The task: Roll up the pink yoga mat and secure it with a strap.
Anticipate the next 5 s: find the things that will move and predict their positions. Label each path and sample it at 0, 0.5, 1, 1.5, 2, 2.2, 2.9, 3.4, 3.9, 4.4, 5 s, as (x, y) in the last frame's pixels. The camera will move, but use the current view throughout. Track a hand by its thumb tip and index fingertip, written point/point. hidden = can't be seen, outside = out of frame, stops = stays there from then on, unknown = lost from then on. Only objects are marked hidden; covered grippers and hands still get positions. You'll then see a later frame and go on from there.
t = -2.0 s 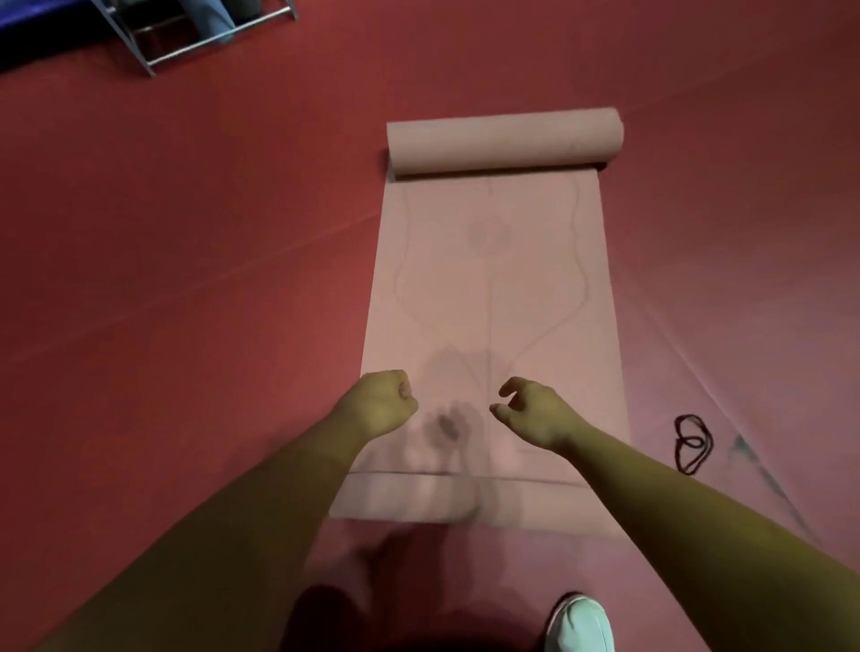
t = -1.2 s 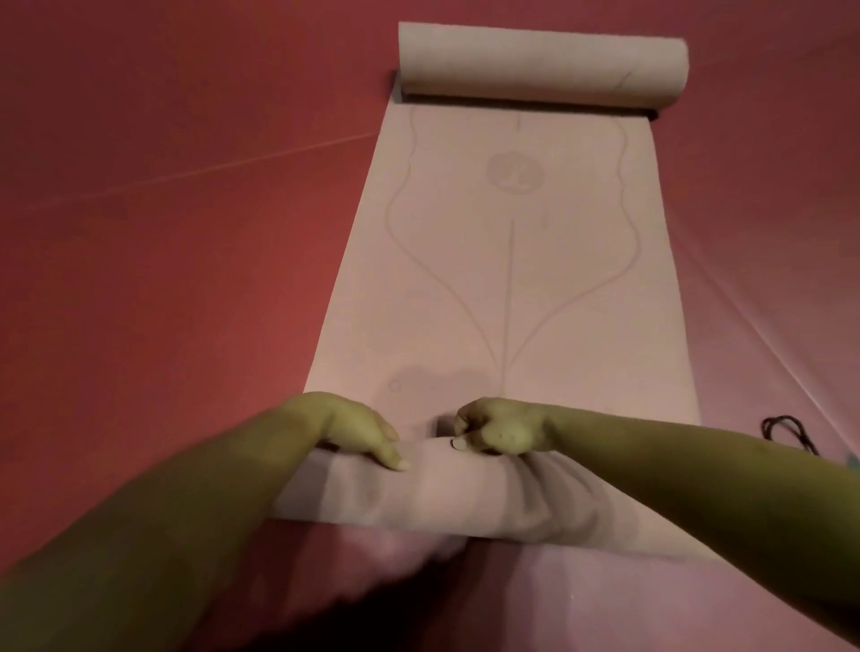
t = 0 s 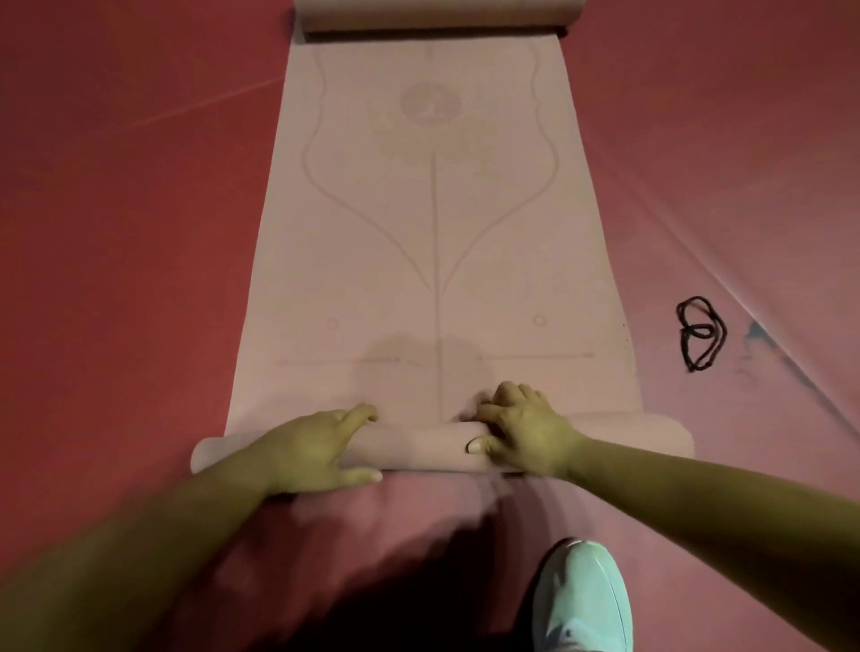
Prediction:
pink yoga mat: (437, 249) (437, 257) (439, 268) (439, 268) (440, 265) (440, 267) (439, 254) (437, 239) (438, 235) (442, 245) (444, 270)
left hand: (373, 471)/(373, 419) (371, 459)/(364, 441) (371, 498)/(366, 460) (368, 483)/(365, 461) (356, 457)/(367, 442) (354, 465)/(357, 446) (348, 407)/(353, 395) (388, 411)/(371, 339) (369, 374)/(371, 341) (353, 398)/(370, 360) (346, 452)/(357, 410)
right hand: (470, 446)/(468, 417) (476, 466)/(491, 428) (507, 470)/(528, 441) (514, 454)/(509, 428) (528, 475)/(537, 445) (519, 495)/(541, 470) (510, 448)/(527, 419) (519, 385)/(518, 364) (501, 385)/(498, 337) (506, 408)/(499, 377) (515, 437)/(524, 396)

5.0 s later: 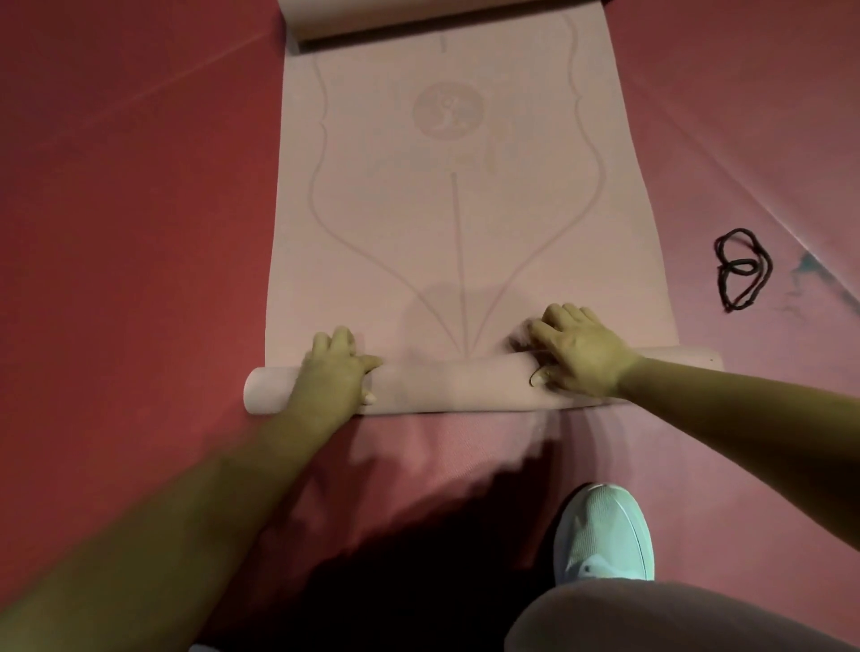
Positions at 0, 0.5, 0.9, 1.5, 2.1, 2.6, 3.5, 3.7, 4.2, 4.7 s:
pink yoga mat: (460, 222) (457, 208) (458, 187) (462, 184) (464, 222) (459, 201) (461, 195) (466, 241) (467, 242) (467, 221)
left hand: (366, 406)/(376, 366) (385, 374)/(381, 313) (352, 373)/(351, 307) (356, 367)/(371, 322) (352, 410)/(382, 362) (402, 387)/(400, 307) (381, 369)/(394, 316) (382, 431)/(403, 367) (376, 389)/(411, 348) (429, 372)/(422, 299)
right hand: (533, 386)/(543, 346) (523, 399)/(548, 331) (532, 348)/(526, 273) (570, 362)/(556, 309) (599, 391)/(575, 352) (569, 299)/(591, 303) (548, 367)/(551, 311) (569, 426)/(543, 364) (571, 387)/(561, 338) (542, 319)/(545, 295)

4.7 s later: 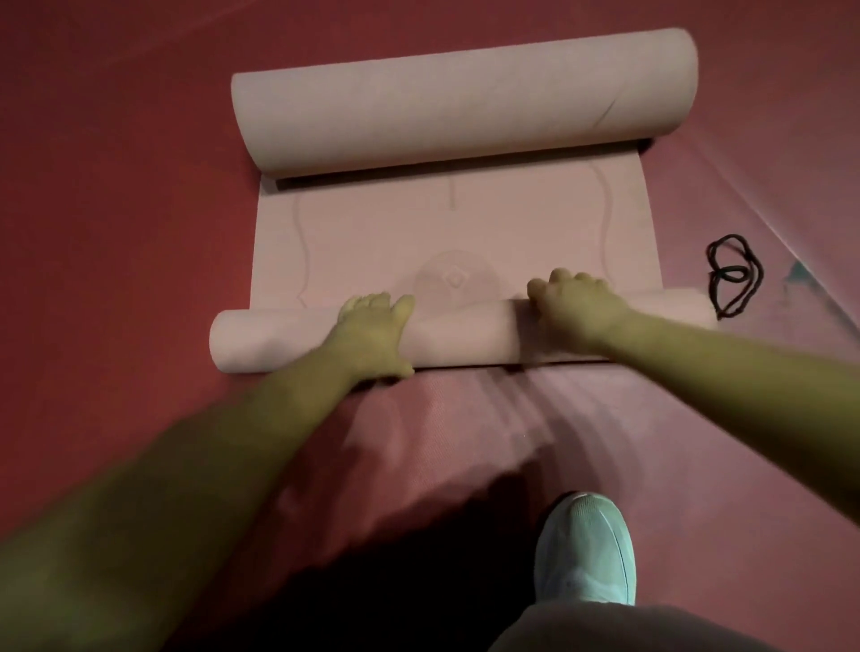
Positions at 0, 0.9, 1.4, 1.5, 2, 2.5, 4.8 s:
pink yoga mat: (457, 215) (456, 195) (473, 318) (475, 319) (476, 231) (476, 304) (479, 273)
left hand: (412, 374)/(406, 296) (383, 325)/(404, 253) (374, 435)/(402, 367) (376, 430)/(399, 352) (397, 366)/(409, 282) (408, 462)/(420, 395) (397, 360)/(402, 290)
right hand: (532, 322)/(536, 297) (535, 324)/(524, 250) (536, 454)/(510, 371) (534, 438)/(510, 366) (506, 318)/(526, 274) (540, 454)/(501, 376) (516, 337)/(518, 284)

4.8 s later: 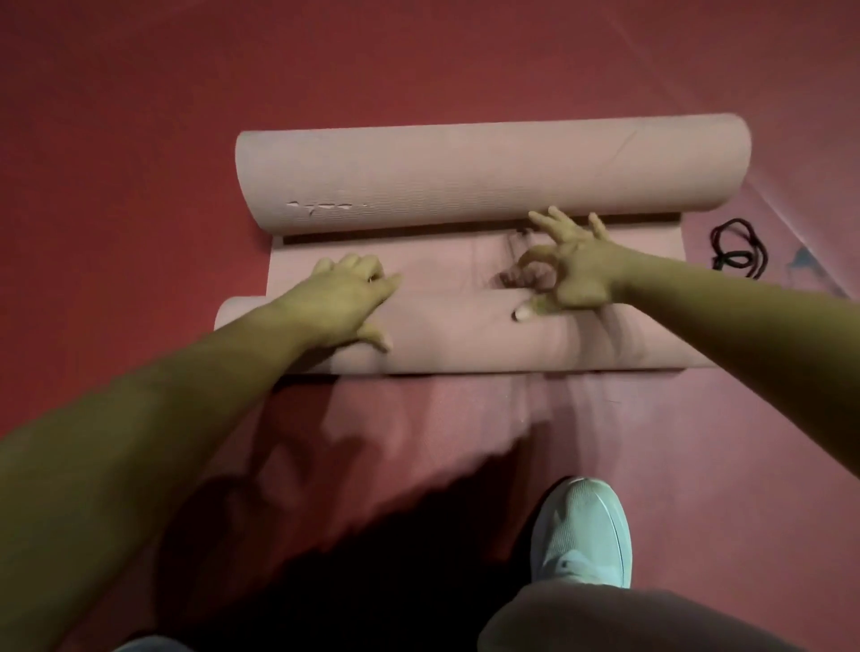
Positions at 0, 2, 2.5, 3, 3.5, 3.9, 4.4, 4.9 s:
pink yoga mat: (477, 255) (469, 309) (484, 311) (481, 275) (474, 257) (473, 246) (476, 238) (484, 235)
left hand: (394, 343)/(399, 274) (402, 392)/(407, 322) (425, 412)/(424, 307) (423, 297)/(412, 238) (406, 324)/(402, 239) (404, 293)/(399, 227) (423, 295)/(423, 222) (446, 294)/(432, 221)
right hand: (514, 320)/(517, 268) (522, 375)/(502, 304) (514, 359)/(507, 271) (488, 349)/(501, 251) (486, 301)/(509, 227) (509, 305)/(495, 205) (533, 196)/(538, 142) (565, 133)/(575, 144)

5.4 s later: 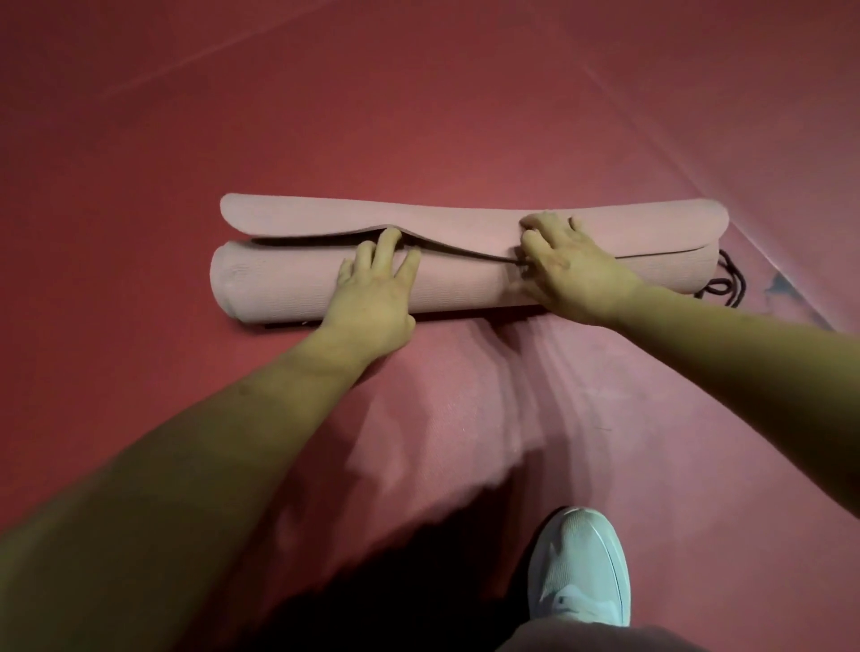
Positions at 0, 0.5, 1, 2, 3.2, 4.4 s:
pink yoga mat: (470, 266) (466, 264) (468, 263) (474, 277) hidden outside
left hand: (402, 315)/(411, 248) (414, 305)/(408, 207) (400, 297)/(415, 219) (431, 325)/(417, 252) unknown
right hand: (517, 279)/(533, 252) (554, 287)/(534, 243) (552, 284)/(545, 249) (549, 256)/(538, 278) outside unknown

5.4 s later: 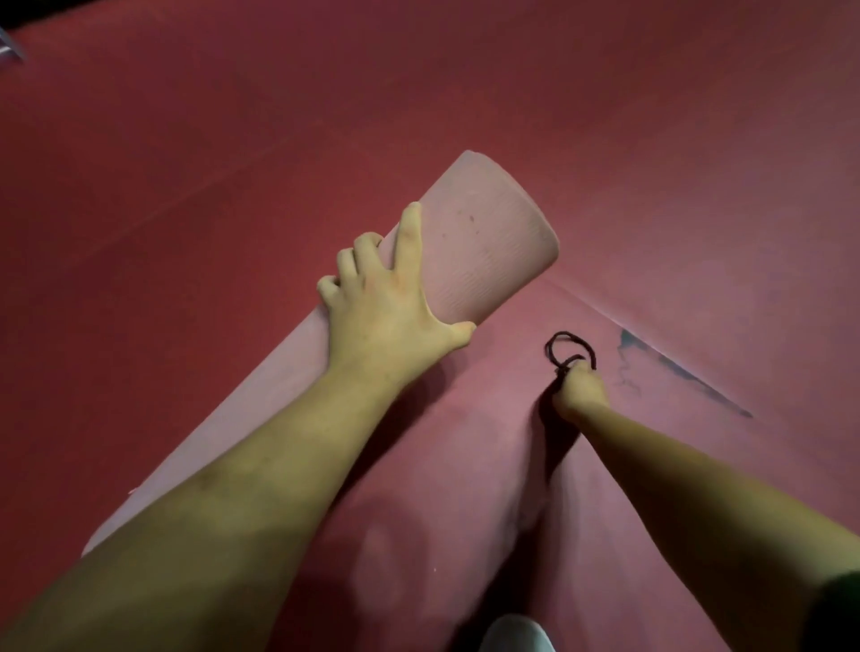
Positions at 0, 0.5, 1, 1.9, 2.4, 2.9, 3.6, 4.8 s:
pink yoga mat: (322, 356) (192, 390) outside hidden hidden hidden hidden hidden
black elastic cord strap: (570, 355) (446, 369) hidden hidden hidden hidden hidden hidden
left hand: (471, 323)/(403, 204) (335, 335)/(179, 186) unknown
right hand: (562, 390)/(577, 375) (462, 345)/(457, 360) unknown

